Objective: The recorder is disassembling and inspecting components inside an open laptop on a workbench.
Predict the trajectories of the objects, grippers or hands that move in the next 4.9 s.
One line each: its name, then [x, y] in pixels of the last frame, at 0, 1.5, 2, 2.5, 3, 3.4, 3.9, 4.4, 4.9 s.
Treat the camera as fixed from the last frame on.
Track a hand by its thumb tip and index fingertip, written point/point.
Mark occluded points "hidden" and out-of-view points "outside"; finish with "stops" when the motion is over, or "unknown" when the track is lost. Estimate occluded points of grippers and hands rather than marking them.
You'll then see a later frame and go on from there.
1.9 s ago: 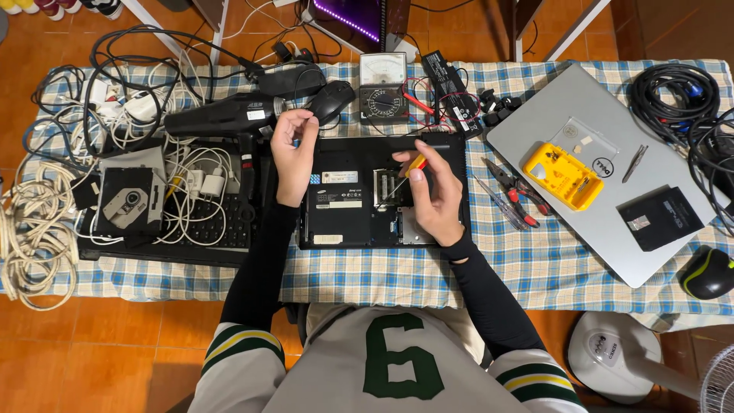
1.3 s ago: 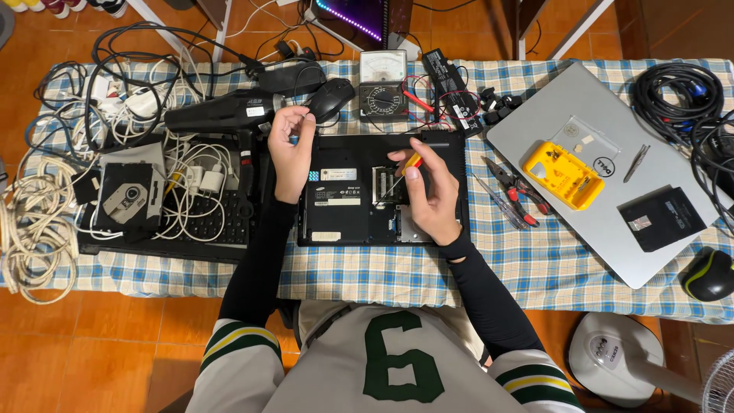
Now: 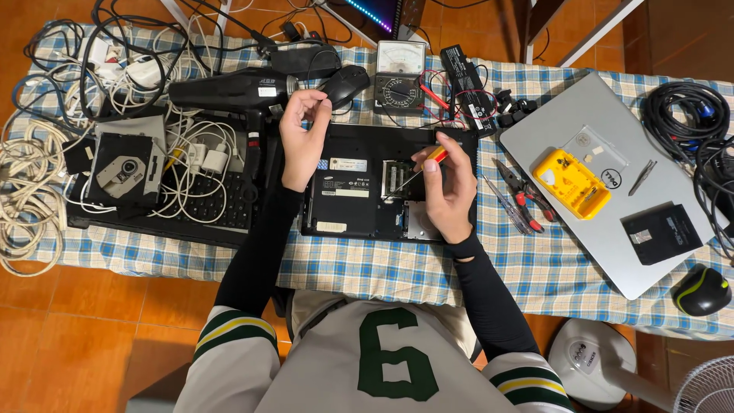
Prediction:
yellow and red screwdriver: [429, 162] [434, 164] [431, 172] [429, 177] [423, 166] stops
left hand: [329, 102]/[327, 99] [331, 105]/[328, 102] [334, 107]/[330, 104] [334, 124]/[321, 139] [332, 106]/[329, 102] stops

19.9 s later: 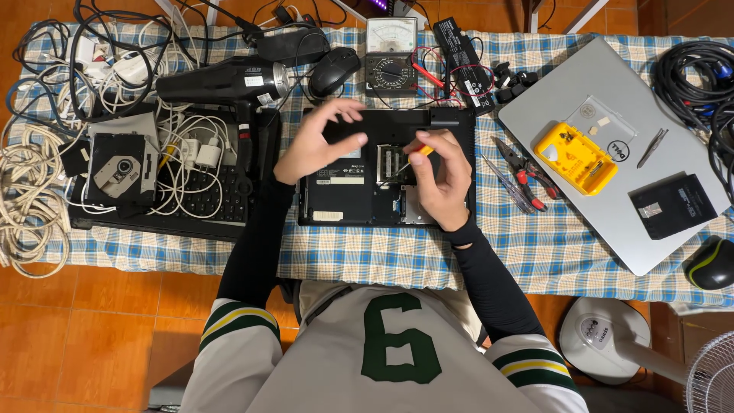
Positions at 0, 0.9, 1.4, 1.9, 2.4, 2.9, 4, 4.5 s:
left hand: [363, 140]/[362, 108] [377, 169]/[371, 130] [377, 170]/[372, 125] [376, 169]/[370, 127] [374, 162]/[367, 125] [373, 162]/[368, 126] [372, 162]/[357, 132] [372, 162]/[353, 136]
right hand: [413, 155]/[420, 134] [430, 154]/[432, 132] [434, 154]/[441, 129] [435, 153]/[442, 120] [425, 157]/[434, 128] stops

